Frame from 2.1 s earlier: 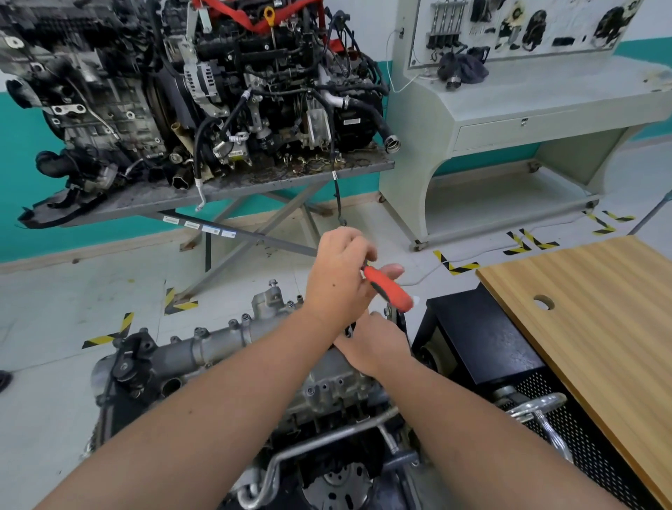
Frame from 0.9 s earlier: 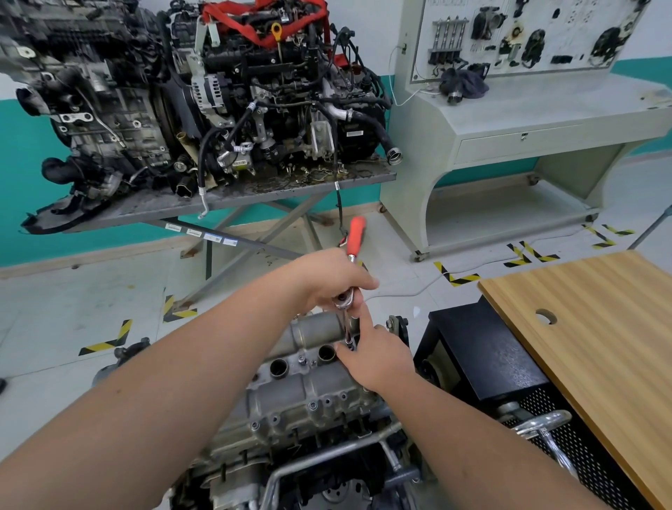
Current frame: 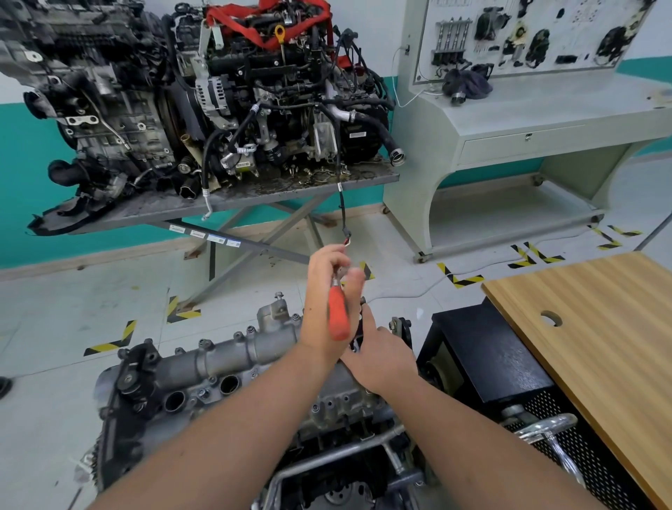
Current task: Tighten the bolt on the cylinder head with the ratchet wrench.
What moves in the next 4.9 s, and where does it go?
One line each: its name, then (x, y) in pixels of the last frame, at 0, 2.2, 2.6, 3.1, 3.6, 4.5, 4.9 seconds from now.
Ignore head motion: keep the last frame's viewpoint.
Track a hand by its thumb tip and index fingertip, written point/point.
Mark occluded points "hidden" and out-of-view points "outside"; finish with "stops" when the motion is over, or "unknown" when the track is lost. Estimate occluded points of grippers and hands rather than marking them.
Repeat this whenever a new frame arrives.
red-handled ratchet wrench with extension: (336, 291) (352, 308) (309, 287) (315, 269) (344, 248) (282, 278) (282, 282)
left hand: (355, 263)/(357, 265) (357, 266)/(375, 264) (340, 256)/(356, 261) (370, 265)/(364, 291) (360, 246)/(353, 272) (290, 246)/(282, 266) (285, 248)/(282, 270)

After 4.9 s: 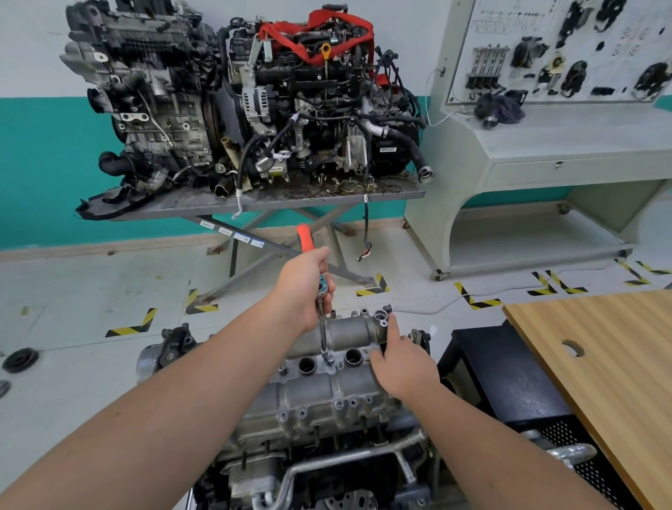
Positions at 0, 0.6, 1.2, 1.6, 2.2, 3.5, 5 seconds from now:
red-handled ratchet wrench with extension: (321, 282) (323, 278) (326, 279) (328, 283) (327, 280) (364, 259) (307, 280)
left hand: (327, 250)/(324, 270) (329, 246)/(324, 264) (331, 247)/(327, 264) (333, 251)/(329, 269) (331, 246)/(328, 264) (370, 265)/(350, 276) (346, 338)/(333, 348)
right hand: (376, 343)/(394, 308) (376, 343)/(394, 307) (374, 344)/(393, 308) (374, 344)/(393, 307) (373, 343)/(393, 307) (321, 343)/(338, 363) (309, 289)/(324, 305)

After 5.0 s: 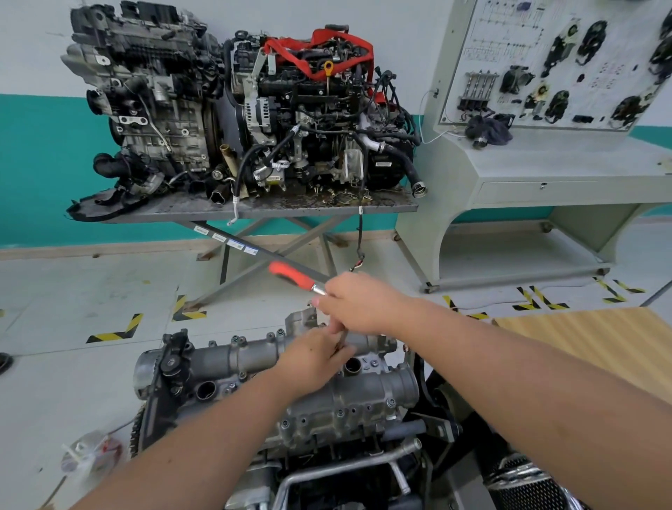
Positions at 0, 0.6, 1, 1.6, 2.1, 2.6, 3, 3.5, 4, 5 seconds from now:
red-handled ratchet wrench with extension: (315, 288) (379, 301) (319, 337) (310, 277) (333, 316) (289, 284) (373, 290) (280, 330) (317, 269) (294, 285)
left hand: (348, 347)/(336, 356) (341, 354)/(348, 342) (323, 357)/(320, 334) (337, 351)/(333, 360) (328, 353)/(329, 336) (335, 349)/(332, 355) (335, 350)/(331, 350) (323, 356)/(325, 333) (337, 352)/(329, 356) (337, 351)/(332, 357)
right hand: (316, 297)/(331, 313) (361, 282)/(341, 280) (303, 322)/(294, 305) (307, 289)/(306, 298) (311, 304)/(302, 290) (306, 282)/(316, 289) (331, 275)/(343, 279) (295, 313)/(289, 296) (314, 288)/(309, 292) (304, 281)/(313, 279)

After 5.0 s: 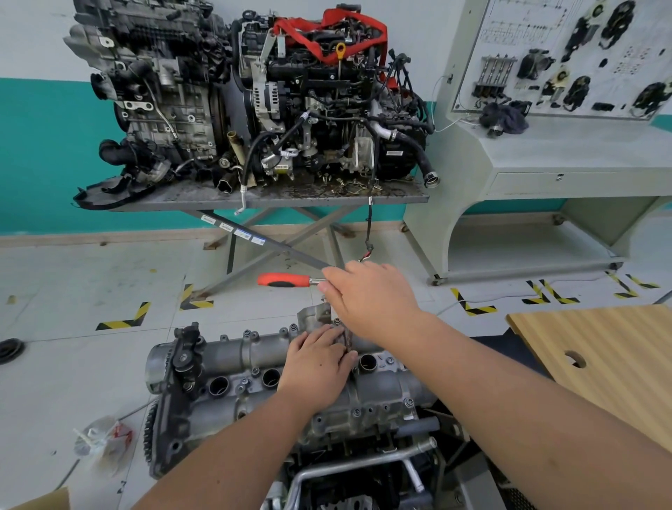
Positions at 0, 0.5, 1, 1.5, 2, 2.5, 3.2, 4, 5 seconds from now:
red-handled ratchet wrench with extension: (311, 281) (363, 270) (333, 334) (325, 265) (391, 291) (304, 291) (372, 297) (356, 267) (315, 279)
left hand: (353, 349)/(346, 354) (353, 347)/(346, 346) (340, 349)/(336, 335) (353, 348)/(346, 354) (350, 349)/(346, 342) (351, 348)/(348, 350) (347, 349)/(345, 342) (355, 349)/(346, 357) (353, 350)/(345, 357)
right hand: (322, 277)/(330, 274) (331, 279)/(348, 278) (320, 315)/(307, 301) (338, 281)/(337, 289) (353, 271)/(352, 267) (314, 286)/(331, 289) (339, 283)/(333, 274) (333, 276)/(331, 278) (323, 294)/(341, 304)

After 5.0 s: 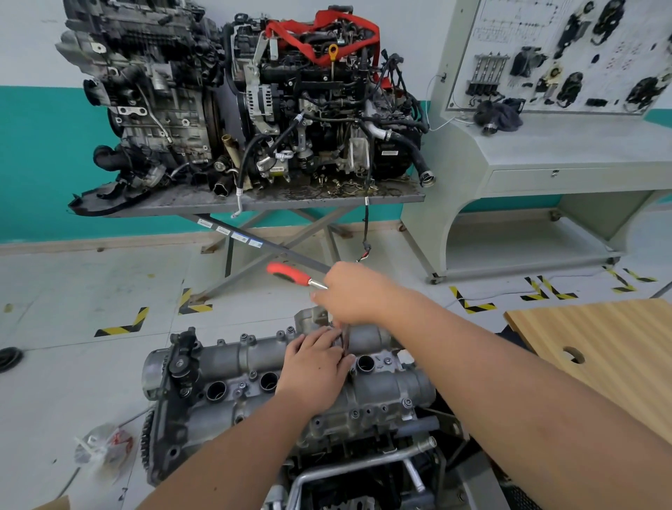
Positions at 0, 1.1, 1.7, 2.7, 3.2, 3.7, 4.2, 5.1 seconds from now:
red-handled ratchet wrench with extension: (310, 282) (306, 287) (355, 272) (303, 299) (296, 291) (297, 302) (308, 300) (305, 304)
left hand: (350, 352)/(343, 358) (347, 352)/(340, 357) (351, 353)/(343, 355) (349, 354)/(342, 362) (343, 355)/(345, 349) (349, 355)/(347, 354) (353, 365)/(347, 352) (353, 354)/(343, 367)
right hand: (318, 297)/(336, 306) (312, 278)/(334, 288) (326, 287)/(330, 287) (297, 302)/(323, 313) (288, 291)/(309, 297) (288, 304)/(322, 307) (299, 303)/(340, 311) (305, 303)/(328, 322)

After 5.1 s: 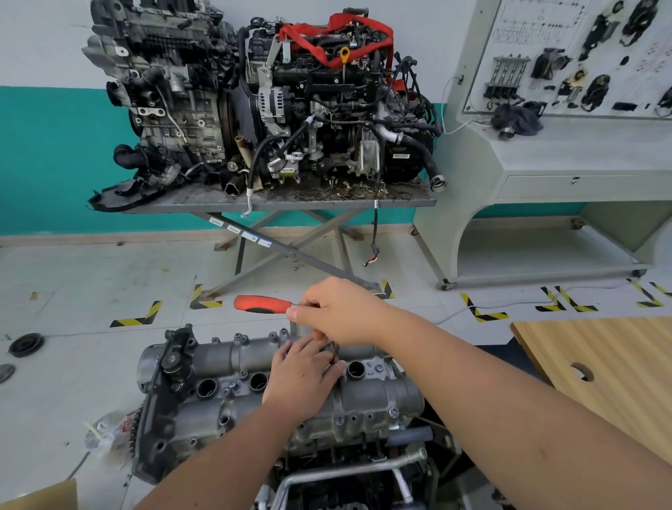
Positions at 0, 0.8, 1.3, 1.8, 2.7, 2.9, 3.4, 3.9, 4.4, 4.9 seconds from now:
red-handled ratchet wrench with extension: (290, 308) (295, 310) (303, 297) (374, 286) (294, 317) (288, 295) (365, 277) (332, 335) (311, 282) (378, 287)
left hand: (341, 359)/(333, 372) (341, 358)/(332, 373) (343, 358)/(334, 368) (343, 359)/(335, 366) (336, 354)/(337, 348) (338, 353)/(334, 361) (338, 355)/(334, 360) (331, 363)/(333, 340) (340, 356)/(332, 364) (323, 277)/(334, 274)
right hand: (290, 307)/(312, 326) (329, 307)/(304, 308) (327, 311)/(313, 300) (337, 291)/(353, 289) (306, 307)/(296, 276) (305, 292)/(310, 294) (326, 290)/(335, 286) (324, 333)/(303, 305) (312, 294)/(321, 308) (353, 267)/(332, 285)

